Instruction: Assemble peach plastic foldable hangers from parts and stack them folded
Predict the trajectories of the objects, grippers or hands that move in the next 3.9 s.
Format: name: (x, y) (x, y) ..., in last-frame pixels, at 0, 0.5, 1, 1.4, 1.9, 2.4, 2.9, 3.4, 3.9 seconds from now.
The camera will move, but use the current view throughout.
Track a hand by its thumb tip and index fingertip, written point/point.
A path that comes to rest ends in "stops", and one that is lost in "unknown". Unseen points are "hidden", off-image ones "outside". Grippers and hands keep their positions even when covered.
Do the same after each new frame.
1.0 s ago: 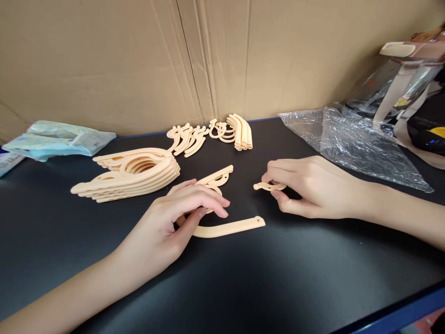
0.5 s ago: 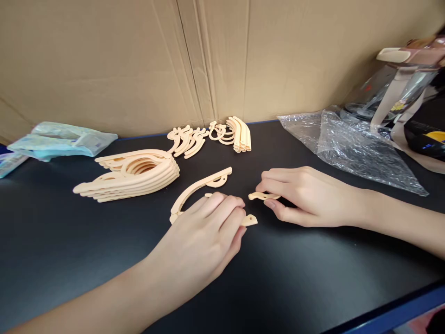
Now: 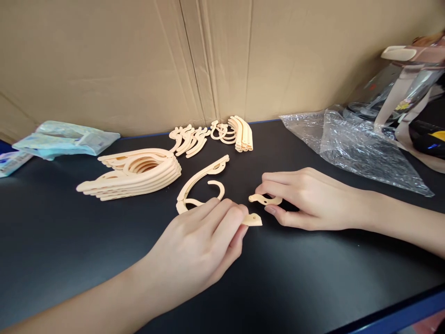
peach foldable hanger: (202, 197) (200, 199) (199, 201) (199, 201) (199, 201) (201, 200) (203, 200) (204, 199) (222, 187)
peach hanger end clip: (266, 199) (267, 207) (264, 211) (264, 213) (264, 218) (265, 221) (267, 228) (274, 223) (264, 212)
left hand: (239, 223)/(244, 223) (242, 221)/(233, 233) (245, 220)/(234, 233) (244, 220)/(233, 233) (247, 222)/(233, 235) (245, 224)/(236, 235) (248, 228)/(240, 237) (240, 229)/(243, 234) (242, 233)/(254, 234)
right hand: (268, 205)/(265, 207) (271, 213)/(272, 221) (269, 216)/(273, 226) (267, 218)/(272, 226) (270, 221)/(274, 227) (269, 225)/(274, 227) (268, 228)/(275, 232) (260, 237)/(265, 212) (262, 257)/(257, 212)

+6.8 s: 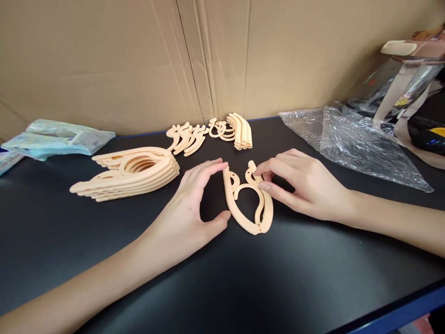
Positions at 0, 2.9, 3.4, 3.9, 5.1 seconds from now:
peach foldable hanger: (249, 200) hidden (122, 227) stops
right hand: (260, 184)/(259, 182) (260, 240)/(241, 207) (260, 240)/(241, 206) (258, 237)/(241, 207) (203, 155)/(193, 154)

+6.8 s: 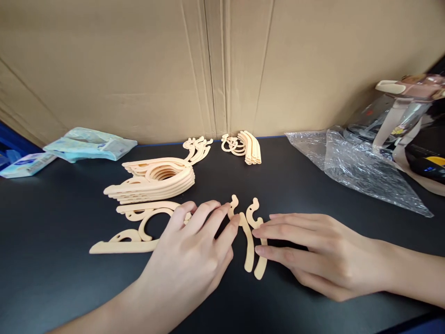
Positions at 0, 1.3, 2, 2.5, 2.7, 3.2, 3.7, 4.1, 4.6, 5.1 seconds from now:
peach hanger end clip: (244, 232) (251, 239) (247, 241) stops
peach hanger end clip: (261, 238) (263, 238) (254, 242) stops
peach hanger hook: (225, 144) (225, 144) (225, 144) (225, 144) (225, 144) (224, 144) (218, 139) (226, 203) (229, 219) (232, 223)
left hand: (228, 227)/(237, 217) (232, 238)/(245, 224) (234, 236)/(238, 217) (237, 244)/(244, 233) (240, 251)/(243, 243) (231, 233)/(232, 230) (233, 234)/(233, 229) (223, 223)/(227, 213) (209, 218)/(216, 219) (213, 221)/(219, 224)
right hand: (286, 259)/(257, 255) (274, 250)/(259, 253) (275, 261)/(253, 261) (280, 253)/(261, 254) (273, 208)/(258, 202) (227, 147)/(230, 147) (225, 144)/(227, 147) (234, 218)/(241, 222) (223, 190)/(226, 188) (228, 152)/(227, 142)

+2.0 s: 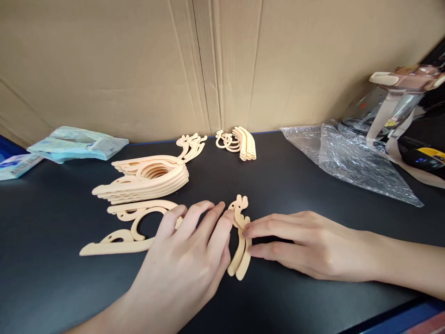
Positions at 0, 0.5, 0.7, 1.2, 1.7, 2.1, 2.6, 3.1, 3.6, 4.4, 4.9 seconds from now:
peach hanger hook: (220, 141) (220, 141) (220, 141) (217, 140) (211, 136) (218, 200) (222, 216) (225, 220) stops
bunch of peach hanger hooks: (230, 143) (230, 143) (230, 143) (230, 143) (230, 143) (230, 143) (230, 143) (223, 140) (213, 141) (212, 144) (213, 145)
left hand: (227, 233)/(232, 214) (229, 241)/(237, 229) (233, 247)/(236, 239) (224, 230)/(226, 227) (226, 231)/(227, 226) (216, 221)/(220, 210) (202, 216)/(210, 216) (206, 218)/(213, 221) (205, 219)/(213, 220) (207, 218)/(213, 220) (208, 216)/(213, 219)
right hand: (268, 256)/(247, 256) (273, 248)/(255, 250) (266, 203)/(252, 198) (221, 144)/(224, 144) (219, 140)/(221, 144) (227, 214)/(235, 219) (215, 187)/(219, 185) (222, 149)/(221, 138) (218, 145)/(210, 137) (211, 146)/(204, 141) (214, 148)/(209, 144)

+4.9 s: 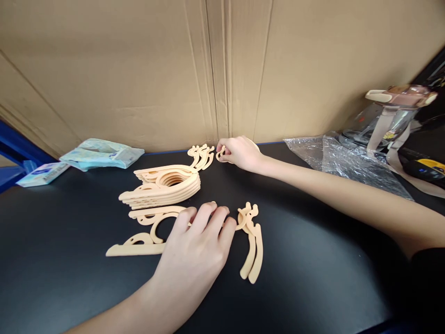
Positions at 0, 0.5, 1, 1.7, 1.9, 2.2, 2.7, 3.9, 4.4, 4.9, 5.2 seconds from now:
peach hanger hook: (238, 224) (240, 224) (240, 222) (241, 222) (241, 222) (242, 223) (241, 222) (262, 259) (245, 212) (243, 198) (252, 170)
peach curved hanger arm: hidden hidden hidden (251, 146) (253, 148) (249, 137) (247, 184) (243, 188) stops
peach curved hanger arm: hidden hidden hidden (253, 144) (255, 146) (251, 134) (246, 178) (243, 182) stops
left hand: (222, 220)/(226, 224) (223, 222)/(229, 226) (226, 224)/(229, 226) (226, 224)/(229, 226) (225, 225)/(230, 227) (227, 225)/(234, 223) (231, 229)/(233, 230) (254, 261)/(256, 258) (238, 235)/(244, 233) (237, 222)/(241, 200) (236, 221)/(231, 194)
right hand: (223, 157)/(219, 154) (245, 139)/(241, 134) (247, 144)/(256, 142) (250, 150)/(254, 142) (253, 150)/(255, 142) (252, 143)/(246, 128) (253, 185)/(246, 172) (250, 220)/(232, 208) (252, 206)/(240, 201) (252, 236)/(240, 224) (252, 197)/(248, 194)

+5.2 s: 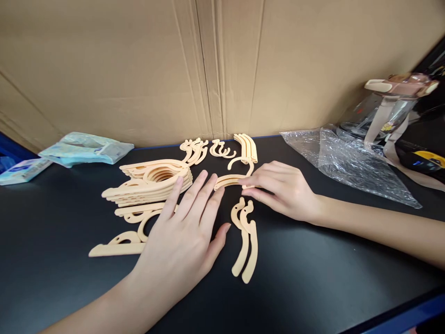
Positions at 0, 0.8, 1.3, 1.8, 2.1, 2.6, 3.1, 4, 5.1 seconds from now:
peach hanger hook: (245, 164) (244, 163) (246, 152) (248, 151) (252, 144) (248, 145) (245, 166) (249, 188) (251, 186)
peach curved hanger arm: (235, 183) (235, 198) (248, 210) (254, 208) (261, 196) (219, 256) (224, 221) (229, 223) (233, 217)
left hand: (227, 218)/(222, 189) (220, 216)/(230, 199) (216, 210)/(224, 193) (212, 211)/(229, 199) (215, 195)/(237, 188) (238, 209)/(239, 225) (227, 219)/(230, 215) (233, 222)/(225, 234) (228, 220)/(235, 225)
right hand: (244, 193)/(241, 189) (244, 198)/(242, 194) (245, 188)/(241, 185) (247, 185)/(239, 180) (253, 167)/(243, 160) (246, 176)/(239, 166) (245, 203)/(240, 188) (247, 184)/(246, 192) (251, 196)/(238, 181)

